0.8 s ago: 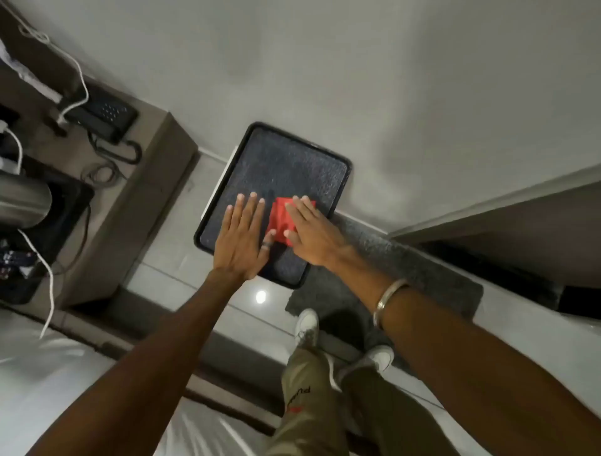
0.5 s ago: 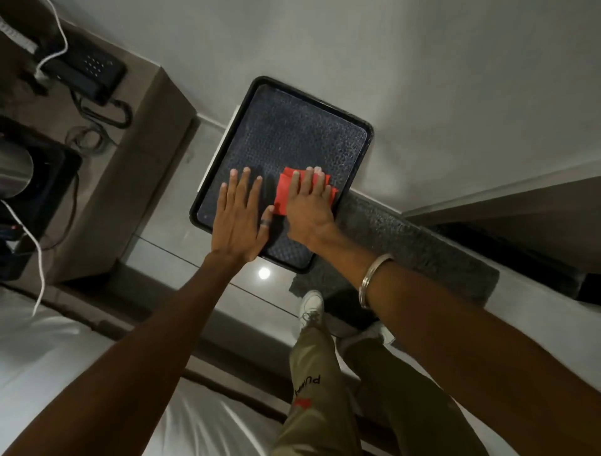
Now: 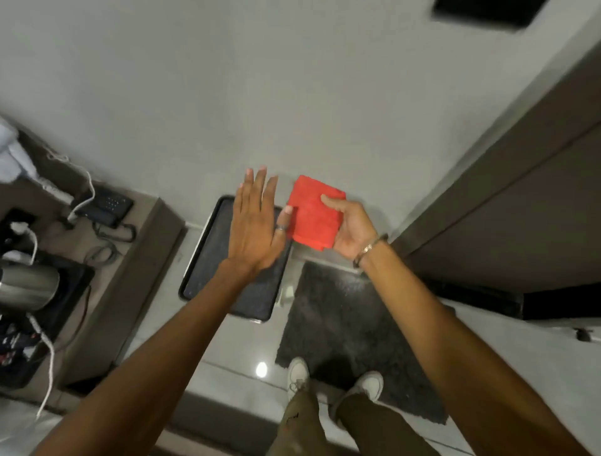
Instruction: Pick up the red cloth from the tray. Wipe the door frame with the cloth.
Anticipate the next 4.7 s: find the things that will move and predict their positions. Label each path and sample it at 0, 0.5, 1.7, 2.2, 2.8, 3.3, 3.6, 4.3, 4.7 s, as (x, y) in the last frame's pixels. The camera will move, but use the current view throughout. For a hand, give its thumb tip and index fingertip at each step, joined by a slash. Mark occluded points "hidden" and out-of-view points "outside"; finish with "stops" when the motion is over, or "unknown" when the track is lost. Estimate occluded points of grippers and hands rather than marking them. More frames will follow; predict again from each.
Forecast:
folded red cloth: (315, 212) outside outside outside outside hidden outside hidden hidden
left hand: (287, 205)/(270, 176) (597, 7)/outside unknown
right hand: (318, 205)/(305, 199) outside (564, 66)/outside (584, 39)/outside outside unknown

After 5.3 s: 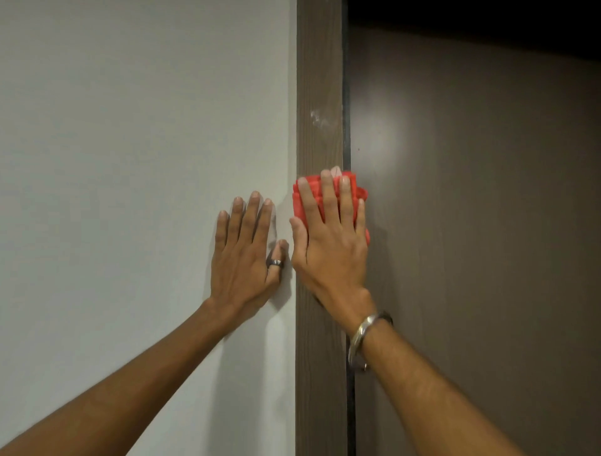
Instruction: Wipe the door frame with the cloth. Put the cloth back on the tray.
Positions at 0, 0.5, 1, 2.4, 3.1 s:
folded red cloth: (330, 209) (328, 148) (328, 135) (331, 258) outside
left hand: (279, 243)/(261, 203) (284, 209)/(269, 167) (276, 161)/(260, 119) (275, 314)/(265, 270) outside
right hand: (299, 227)/(314, 187) (297, 152)/(309, 114) (296, 137)/(307, 99) (305, 283)/(319, 243) outside

